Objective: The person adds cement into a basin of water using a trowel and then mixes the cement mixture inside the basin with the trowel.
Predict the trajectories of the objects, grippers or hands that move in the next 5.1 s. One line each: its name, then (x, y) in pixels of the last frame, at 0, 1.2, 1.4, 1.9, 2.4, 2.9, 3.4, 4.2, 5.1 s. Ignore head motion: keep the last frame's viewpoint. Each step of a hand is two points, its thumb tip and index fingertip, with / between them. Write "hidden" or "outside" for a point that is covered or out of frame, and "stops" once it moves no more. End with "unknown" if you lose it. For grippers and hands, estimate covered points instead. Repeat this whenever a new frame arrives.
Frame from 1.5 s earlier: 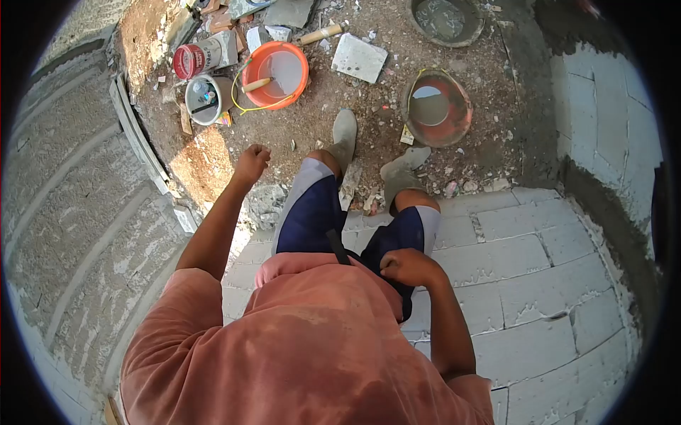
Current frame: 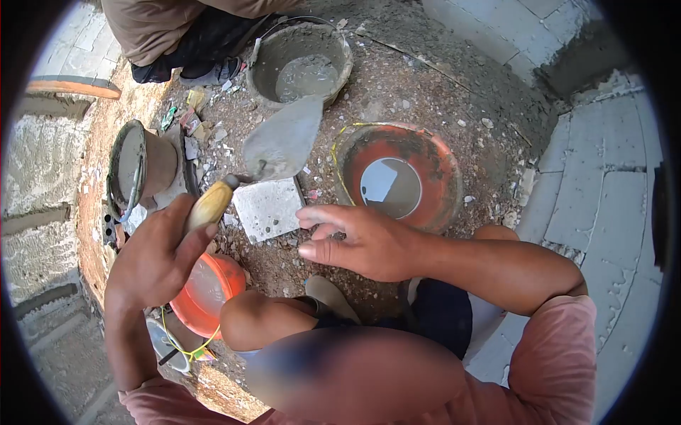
wooden-handled steel trowel: (261, 165) (526, 133) (523, 124) (507, 62) (496, 81) (503, 107) (504, 74) (438, 49) (444, 36)
cement-stained orange basin with yellow handle: (397, 178) (397, 186) (398, 182) (459, 164) (462, 92) (434, 102) (428, 105) stops
left hand: (211, 229)/(193, 222) (365, 133)/(365, 146) (360, 123)/(350, 132) (474, 83)/(478, 108) (452, 20)/(463, 28) (380, 69)/(392, 76) (234, 285)/(226, 275) (242, 290)/(249, 281) (242, 321)/(251, 303)
right hand: (308, 247)/(304, 229) (528, 135)/(527, 141) (525, 124)/(524, 128) (508, 65)/(507, 71) (495, 83)/(492, 88) (502, 110)/(501, 114) (520, 103)/(522, 97) (440, 50)/(441, 55) (455, 42)/(454, 44)

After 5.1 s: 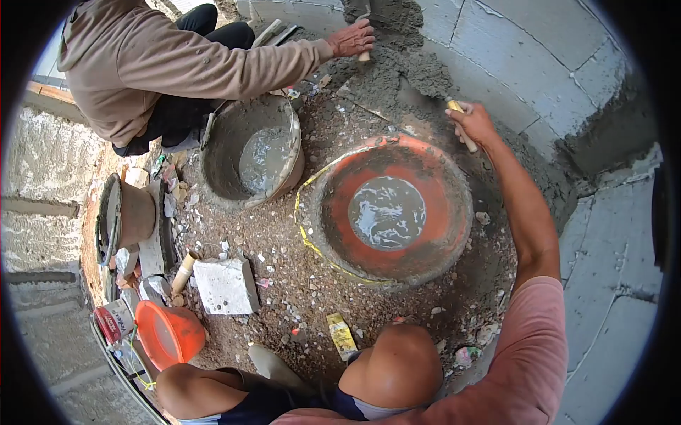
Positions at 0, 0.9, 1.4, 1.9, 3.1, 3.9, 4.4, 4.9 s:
wooden-handled steel trowel: (434, 104) (492, 137) (444, 116) (438, 105) (502, 167) (485, 132) (482, 161) (456, 115)
right hand: (448, 113)/(449, 114) (521, 192)/(527, 188) (451, 119)/(460, 128) (439, 111)/(449, 116) (524, 209)/(530, 212) (490, 143)/(499, 148) (501, 178)/(509, 180) (463, 119)/(471, 129)

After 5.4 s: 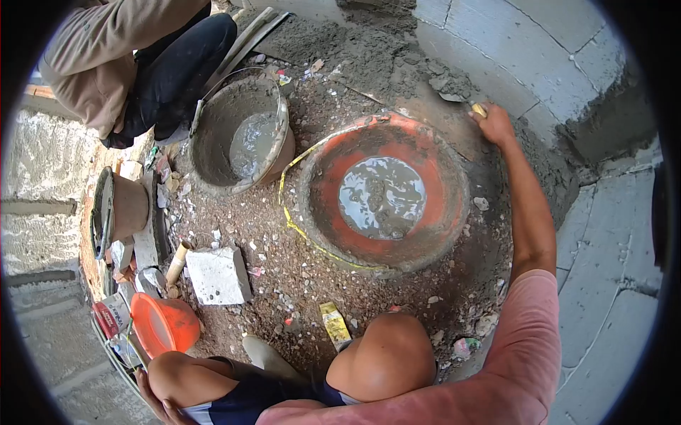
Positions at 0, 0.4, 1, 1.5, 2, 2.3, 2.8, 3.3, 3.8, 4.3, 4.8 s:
wooden-handled steel trowel: (460, 97) (457, 105) (402, 87) (393, 65) (422, 46) (443, 155) (448, 113) (400, 79) (391, 55) (403, 54) (434, 147)
left hand: (161, 399)/(138, 372) (161, 388)/(138, 358) (159, 418)/(139, 400) outside (165, 421)/(144, 398) (161, 391)/(139, 362) (164, 399)/(138, 372) (163, 415)/(142, 395) outside/(155, 418) outside/(153, 418) (164, 396)/(142, 368)
right hand: (470, 112)/(480, 111) (500, 146)/(511, 129) (416, 91)/(426, 96) (399, 71)/(409, 68) (450, 73)/(456, 69) (483, 186)/(484, 159) (495, 141)/(498, 127) (416, 85)/(426, 83) (397, 61)/(409, 59) (420, 68)/(428, 61) (481, 172)/(484, 142)

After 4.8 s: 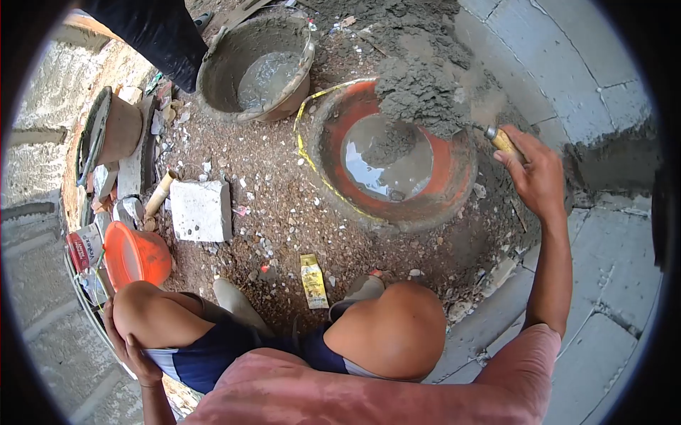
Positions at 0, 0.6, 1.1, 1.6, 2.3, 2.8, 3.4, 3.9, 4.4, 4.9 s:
wooden-handled steel trowel: (460, 117) (472, 67) (420, 47) (499, 122) (444, 46) (512, 142) (484, 174) (499, 193) (527, 144) (534, 144)
left hand: (126, 336)/(107, 302) (124, 348)/(105, 315) (123, 355)/(106, 326) (124, 338)/(111, 303) (122, 360)/(107, 332) (125, 335)/(110, 302) (130, 336)/(116, 303) (135, 344)/(118, 312) (139, 358)/(118, 325) (131, 347)/(108, 313)
right hand: (499, 152)/(507, 126) (474, 69)/(477, 82) (422, 45)/(420, 55) (502, 130)/(492, 134) (446, 44)/(445, 50) (514, 158)/(508, 159) (494, 203)/(499, 192) (514, 220)/(510, 210) (527, 167)/(532, 161) (535, 177)/(545, 168)

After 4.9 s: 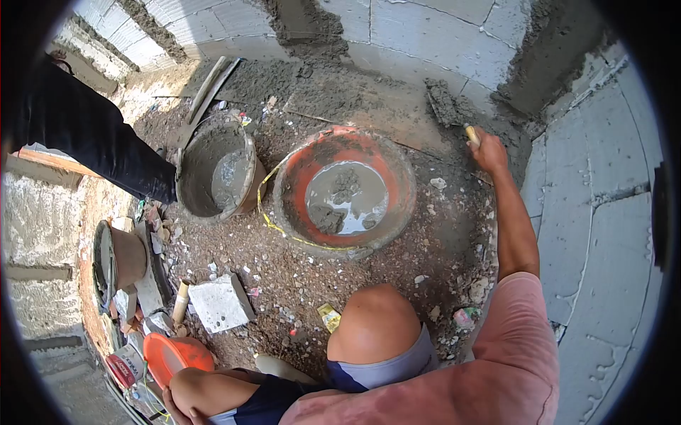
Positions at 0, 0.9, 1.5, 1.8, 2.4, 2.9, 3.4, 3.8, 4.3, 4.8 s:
wooden-handled steel trowel: (455, 117) (392, 113) (415, 138) (369, 122) (474, 139) (484, 142) (460, 130) (421, 134) (483, 189) (506, 156)
left hand: (191, 409)/(165, 390) (179, 403)/(161, 364) (184, 382)/(170, 353) (185, 400)/(165, 375) (185, 379)/(177, 355) (187, 378)/(173, 352) (185, 371)/(170, 346) (184, 367)/(171, 341) (188, 367)/(180, 343) (188, 381)/(186, 367)
right hand: (472, 143)/(476, 129) (428, 109)/(434, 92) (425, 152)/(426, 157) (375, 125)/(377, 128) (477, 149)/(473, 154) (487, 159)/(493, 160) (474, 161)/(480, 143) (452, 180)/(455, 157) (483, 210)/(486, 216) (498, 170)/(503, 176)

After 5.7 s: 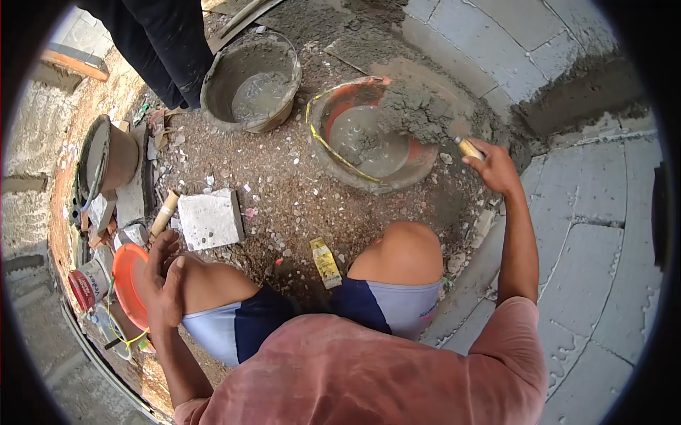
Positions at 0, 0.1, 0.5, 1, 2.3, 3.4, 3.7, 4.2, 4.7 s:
wooden-handled steel trowel: (436, 126) (409, 124) (502, 123) (422, 86) (506, 168) (455, 127) (426, 98) (454, 155) (487, 138)
left hand: (179, 260)/(170, 234) (178, 262)/(168, 236) (172, 280)/(166, 249) (179, 286)/(170, 262) (195, 271)/(198, 249) (183, 256)/(177, 233) (176, 264)/(171, 239) (178, 261)/(178, 237) (206, 248)/(206, 228)
right hand: (466, 158)/(469, 143) (451, 143)/(453, 132) (513, 153)/(516, 154) (429, 93)/(426, 98) (497, 177)/(499, 183) (471, 169)/(479, 153) (468, 136)/(463, 115) (465, 197)/(473, 187) (489, 146)/(483, 148)

